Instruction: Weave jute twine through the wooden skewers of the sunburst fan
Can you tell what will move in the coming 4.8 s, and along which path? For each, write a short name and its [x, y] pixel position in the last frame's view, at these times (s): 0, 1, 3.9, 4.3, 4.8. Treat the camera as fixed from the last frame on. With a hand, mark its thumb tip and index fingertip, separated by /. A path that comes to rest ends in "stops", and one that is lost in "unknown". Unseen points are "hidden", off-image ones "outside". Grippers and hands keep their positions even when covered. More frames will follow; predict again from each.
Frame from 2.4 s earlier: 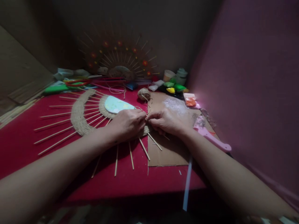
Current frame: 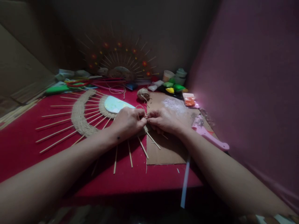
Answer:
jute twine strand: [146, 115] [146, 115] [144, 113] [145, 114] [144, 123]
left hand: [144, 119]/[143, 121] [143, 119]/[143, 121] [90, 132]/[101, 119] [140, 118]/[140, 121] [138, 128]/[139, 134]
right hand: [148, 122]/[149, 123] [149, 123]/[150, 125] [147, 120]/[147, 123] [151, 116]/[149, 117] [157, 123]/[159, 125]

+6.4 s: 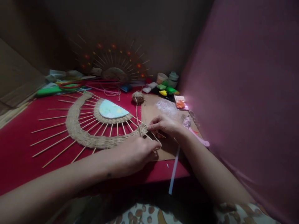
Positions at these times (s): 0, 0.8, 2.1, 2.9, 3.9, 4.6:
jute twine strand: [155, 138] [137, 134] [136, 138] [139, 145] [134, 147] [125, 144]
left hand: [153, 152]/[156, 154] [131, 141]/[133, 144] [129, 142]/[129, 146] [134, 152]/[131, 157] [127, 174]/[131, 174] [105, 144]/[100, 150]
right hand: [147, 129]/[152, 132] [148, 128]/[152, 131] [150, 144]/[148, 145] [148, 144]/[142, 139] [145, 142]/[144, 143] [149, 141]/[147, 140]

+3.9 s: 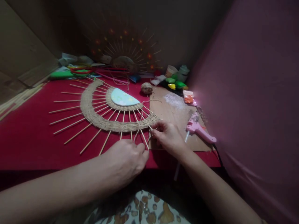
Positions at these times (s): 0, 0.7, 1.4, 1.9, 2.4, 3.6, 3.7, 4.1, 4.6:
woven skewer sunburst fan with pale center: [118, 111] [117, 112] [116, 113] [115, 114] [115, 115] [113, 112] [114, 114] stops
jute twine strand: [142, 134] [133, 131] [122, 133] [122, 136] [127, 150] [101, 127] [98, 128] [92, 130] [85, 137]
left hand: [135, 158]/[138, 159] [115, 129]/[109, 134] [111, 129]/[113, 134] [110, 140]/[109, 146] [113, 171]/[116, 174] [98, 126]/[101, 128] [90, 127]/[94, 129] [78, 130]/[84, 132] [76, 138]/[81, 140]
right hand: [153, 131]/[151, 132] [156, 130]/[154, 129] [136, 139]/[139, 141] [136, 138]/[139, 144] [138, 137]/[139, 142] [115, 129]/[110, 133] [116, 128]/[111, 131] [114, 127]/[109, 130] [99, 131]/[98, 133]

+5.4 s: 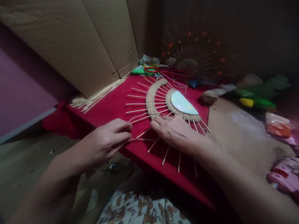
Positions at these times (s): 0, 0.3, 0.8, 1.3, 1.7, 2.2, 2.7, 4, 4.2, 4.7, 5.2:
jute twine strand: [138, 139] [144, 122] [146, 106] [143, 102] [143, 101] [143, 98] [140, 98] [132, 114] [135, 107] [143, 98] [135, 100]
left hand: [128, 140]/[133, 141] [141, 119]/[140, 122] [147, 103]/[147, 105] [143, 98]/[143, 99] [141, 99]/[144, 100] [138, 96]/[142, 98] [135, 94]/[138, 96] [125, 108]/[124, 111] [134, 100]/[133, 103] [142, 96]/[139, 99] [129, 94]/[128, 96]
right hand: [156, 126]/[155, 128] [158, 127]/[156, 130] [164, 124]/[159, 126] [159, 126]/[155, 125] [160, 122]/[154, 118] [157, 112]/[153, 115] [149, 110]/[143, 112] [147, 113]/[143, 112] [147, 109]/[141, 108] stops

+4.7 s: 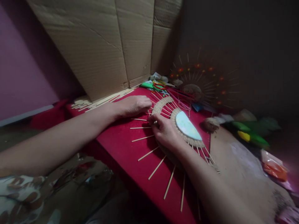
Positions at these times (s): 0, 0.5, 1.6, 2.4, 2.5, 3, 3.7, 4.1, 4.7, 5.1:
woven skewer sunburst fan with pale center: [177, 135] [175, 134] [174, 133] [176, 131] [176, 132] [171, 131] [176, 128] [175, 127] [177, 130] [176, 132]
jute twine strand: [149, 113] [141, 113] [140, 112] [146, 111] [150, 110] [152, 109] [155, 115] [152, 116] [153, 118] [151, 122]
left hand: [149, 110]/[145, 113] [137, 106]/[135, 108] [137, 105]/[132, 106] [156, 104]/[152, 105] [156, 104]/[152, 105] [156, 107]/[151, 109] [156, 117]/[152, 118] [155, 115]/[150, 116] [154, 120]/[148, 121] [150, 125]/[145, 124]
right hand: [155, 126]/[148, 123] [153, 127]/[147, 124] [153, 127]/[146, 124] [151, 125]/[146, 122] [160, 118]/[156, 115] [178, 112]/[184, 114] [178, 111]/[179, 113] [173, 108]/[173, 109] [175, 108]/[178, 116] [174, 109]/[176, 113]

